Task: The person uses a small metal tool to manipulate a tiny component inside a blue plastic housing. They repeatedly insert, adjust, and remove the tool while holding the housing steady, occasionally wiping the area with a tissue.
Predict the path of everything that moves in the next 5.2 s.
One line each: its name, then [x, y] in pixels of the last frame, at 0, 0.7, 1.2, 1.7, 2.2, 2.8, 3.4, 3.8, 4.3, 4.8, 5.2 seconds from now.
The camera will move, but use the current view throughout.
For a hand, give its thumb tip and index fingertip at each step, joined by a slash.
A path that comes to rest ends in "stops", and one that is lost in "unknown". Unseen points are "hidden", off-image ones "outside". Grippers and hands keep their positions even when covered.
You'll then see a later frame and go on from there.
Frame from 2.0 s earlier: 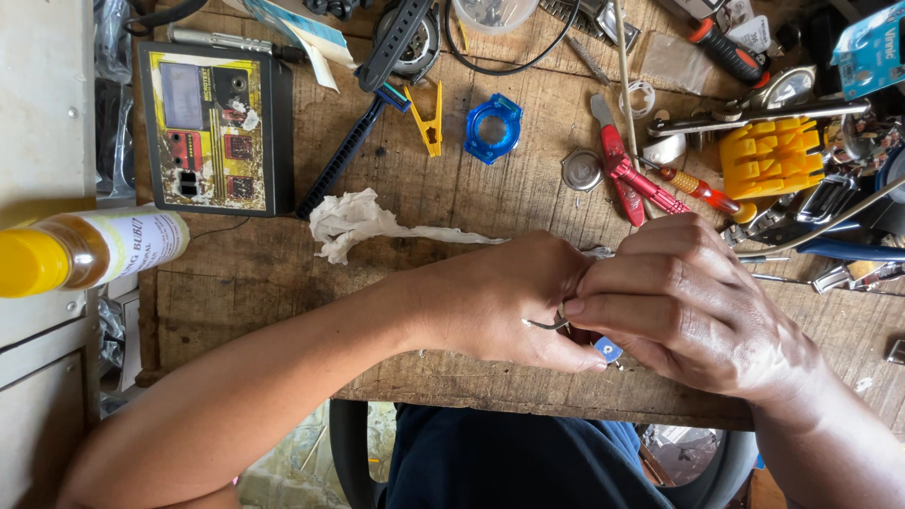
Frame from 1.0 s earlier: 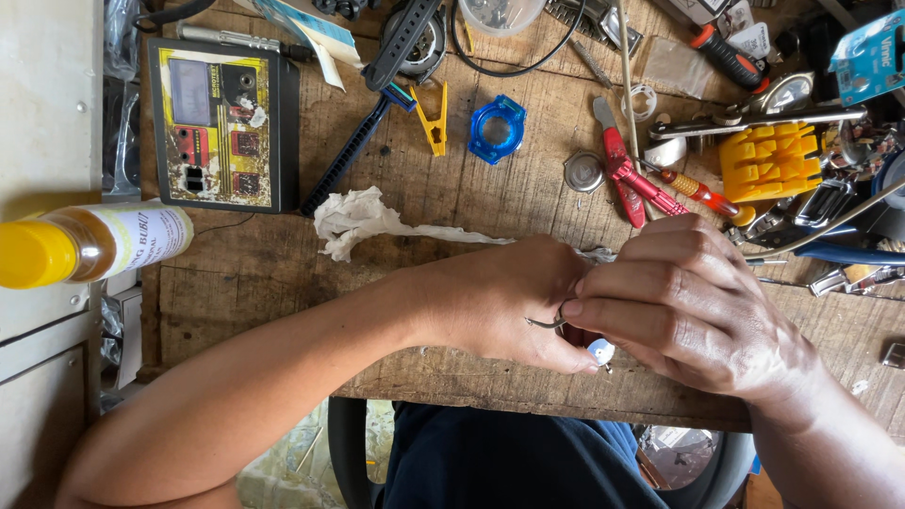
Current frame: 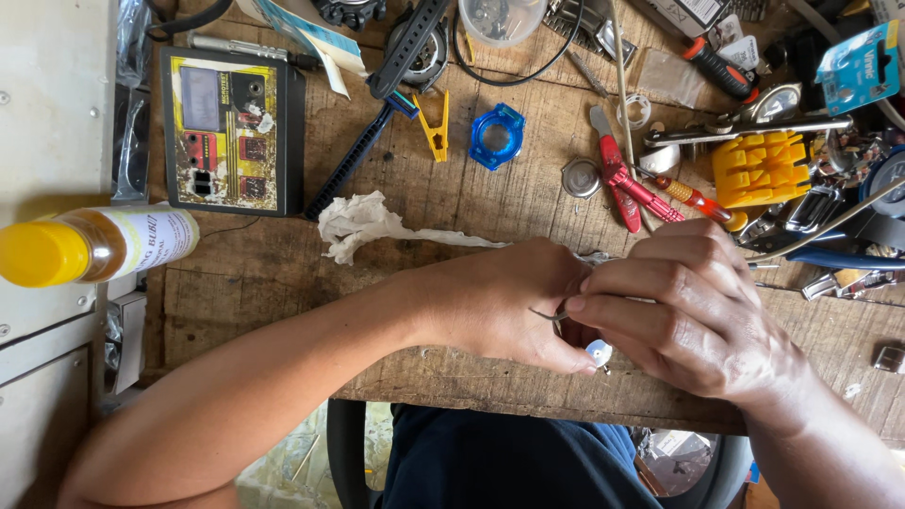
small blue watch dial with movement: [598, 352] [598, 344] [597, 345] [609, 330] [639, 198] [640, 205] [640, 235] [639, 235] [639, 237] [638, 236] [639, 228]
curved metal tweezers: [557, 315] [559, 312] [558, 311] [586, 297] [767, 239] [757, 237] [739, 254] [741, 254] [740, 255] [749, 253] [780, 246]
left hand: [584, 357]/[548, 336] [588, 348]/[556, 329] [587, 347]/[558, 329] [606, 346]/[587, 323] [630, 238]/[644, 186] [628, 243]/[646, 188] [634, 270]/[651, 222] stops
right hand: [604, 322]/[574, 301] [585, 304]/[583, 297] [580, 308]/[583, 295] [611, 288]/[614, 284] [697, 225]/[705, 226] [696, 225]/[694, 224] [681, 248]/[685, 249] [686, 250]/[692, 252] [689, 246]/[688, 249] [685, 249]/[690, 246] [734, 218]/[757, 213]

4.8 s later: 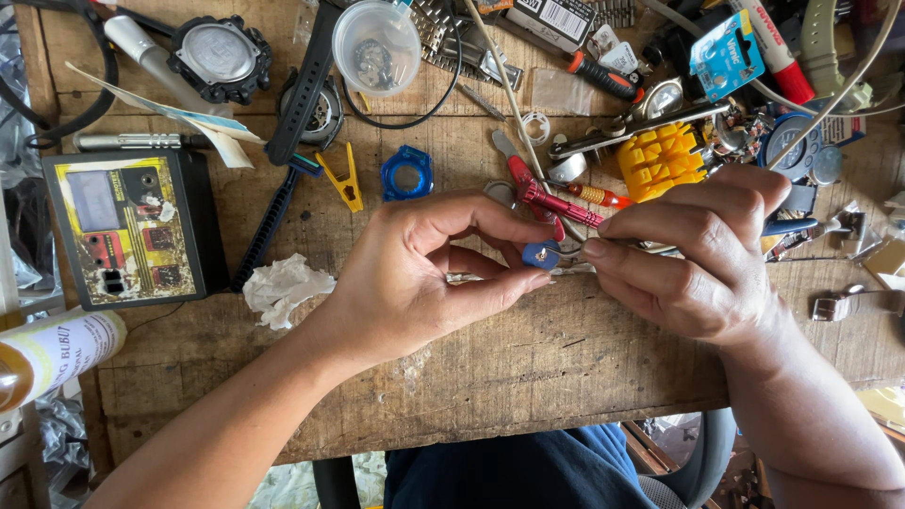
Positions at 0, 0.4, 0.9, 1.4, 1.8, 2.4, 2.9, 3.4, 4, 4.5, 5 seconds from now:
small blue watch dial with movement: [540, 256] [539, 248] [512, 233] [479, 219] [462, 237] [452, 241] [446, 240] stops
curved metal tweezers: [652, 249] [676, 238] [642, 242] [606, 236] [580, 253] [571, 250] [564, 246] [564, 245] [572, 246] [592, 244] [595, 296]
left hand: [543, 290]/[549, 242] [542, 285]/[549, 237] [516, 260]/[521, 227] [488, 246]/[489, 216] [467, 257]/[468, 234] [456, 258]/[448, 241] [453, 263]/[444, 243] [454, 268]/[442, 240] [444, 274]/[447, 232] stops
right hand: [598, 253]/[599, 251] [633, 218]/[650, 211] [603, 221]/[599, 202] [571, 235]/[566, 209] [550, 249]/[552, 234] [539, 247]/[536, 231] [535, 241]/[533, 229] [537, 239]/[534, 227] [539, 236]/[532, 221] [544, 253]/[555, 232] [554, 291]/[550, 277]

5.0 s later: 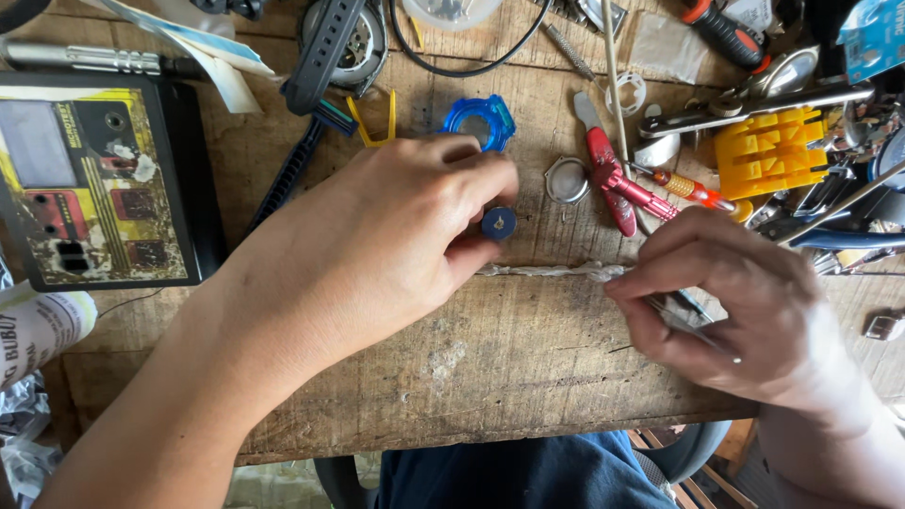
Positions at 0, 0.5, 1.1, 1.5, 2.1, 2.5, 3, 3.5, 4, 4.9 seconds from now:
curved metal tweezers: [676, 314] [629, 308] [621, 311] [621, 293] [603, 291] [601, 290] [603, 268] [590, 258] stops
left hand: [489, 260]/[497, 215] [485, 260]/[478, 234] [482, 260]/[478, 230] [480, 253]/[474, 230] [481, 247]/[474, 227] [478, 254]/[476, 226] [481, 254]/[474, 227] [481, 256]/[474, 229] [483, 256]/[473, 233] [481, 253]/[480, 231]
right hand: [620, 299]/[622, 284] [588, 298]/[584, 291] [559, 283]/[549, 263] [551, 257]/[558, 258] [542, 266]/[541, 263] [541, 265]/[536, 261] [555, 249]/[562, 250] [551, 251]/[553, 242] [548, 251]/[553, 243] [546, 246]/[554, 244]

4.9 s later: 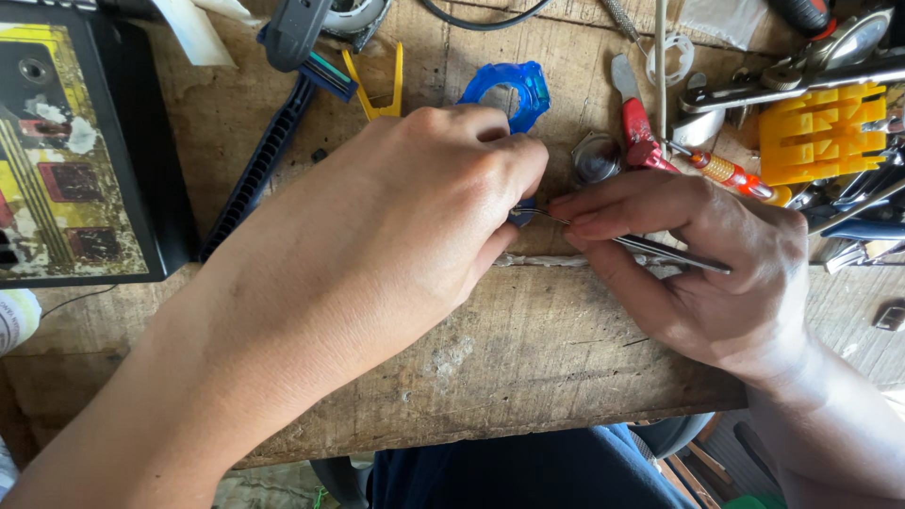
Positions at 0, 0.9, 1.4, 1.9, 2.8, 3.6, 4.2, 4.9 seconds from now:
curved metal tweezers: [632, 243] [656, 227] [638, 239] [636, 230] [632, 224] [638, 226] [631, 233] [668, 233]
left hand: [502, 236]/[503, 210] [508, 245]/[488, 223] [511, 243]/[490, 219] [510, 237]/[490, 218] [508, 242]/[488, 223] [508, 242]/[488, 223] [507, 242]/[483, 224] [514, 239]/[503, 215]
right hand: [577, 229]/[589, 227] [585, 230]/[614, 212] [587, 237]/[594, 228] [586, 226]/[593, 223] [582, 226]/[594, 208] [587, 219]/[597, 214] [587, 223]/[598, 224] [615, 233]/[632, 215]

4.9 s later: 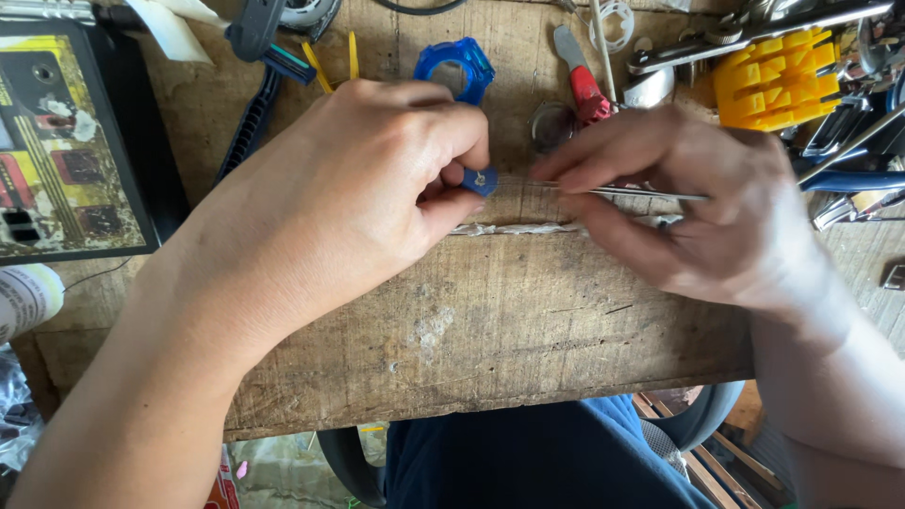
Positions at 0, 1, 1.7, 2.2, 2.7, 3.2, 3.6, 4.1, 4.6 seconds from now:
small blue watch dial with movement: [479, 180] [505, 186] [582, 177] [595, 181] [598, 178] [603, 181] [603, 185] stops
curved metal tweezers: [615, 191] [585, 210] [682, 202] [689, 198] [719, 197] [727, 201] [724, 212] [703, 217] [712, 211]
left hand: [476, 210]/[463, 188] [497, 224]/[499, 175] [577, 219]/[611, 160] [596, 221]/[617, 171] [595, 220]/[622, 164] [598, 219]/[627, 168] [600, 226]/[627, 170] stops
right hand: [569, 197]/[578, 176] [541, 191]/[554, 161] [608, 187]/[634, 166] [621, 186]/[645, 174] [645, 210]/[652, 154] [628, 198]/[655, 162] [633, 196]/[653, 174] [625, 196]/[647, 179] [640, 203]/[646, 183]

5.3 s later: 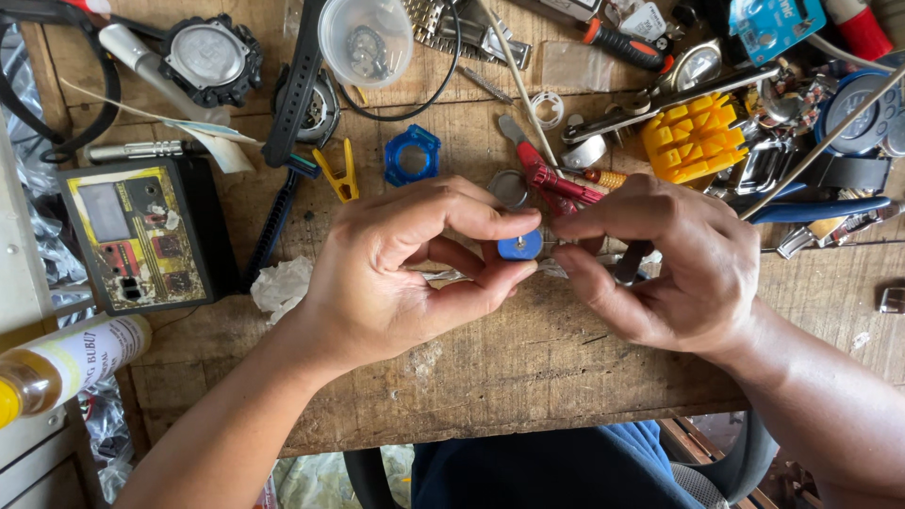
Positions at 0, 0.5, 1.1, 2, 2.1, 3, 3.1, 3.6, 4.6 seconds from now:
curved metal tweezers: [632, 257] [629, 271] [620, 275] [624, 273] [623, 274] [637, 280] [638, 282] [629, 283] [639, 266]
right hand: [564, 250]/[575, 220] [566, 254]/[579, 233] [558, 257]/[575, 239] [564, 258]/[580, 249] [558, 262]/[574, 246] [560, 264]/[574, 240] [561, 265]/[573, 241] [559, 264]/[572, 247] [563, 260]/[584, 236]

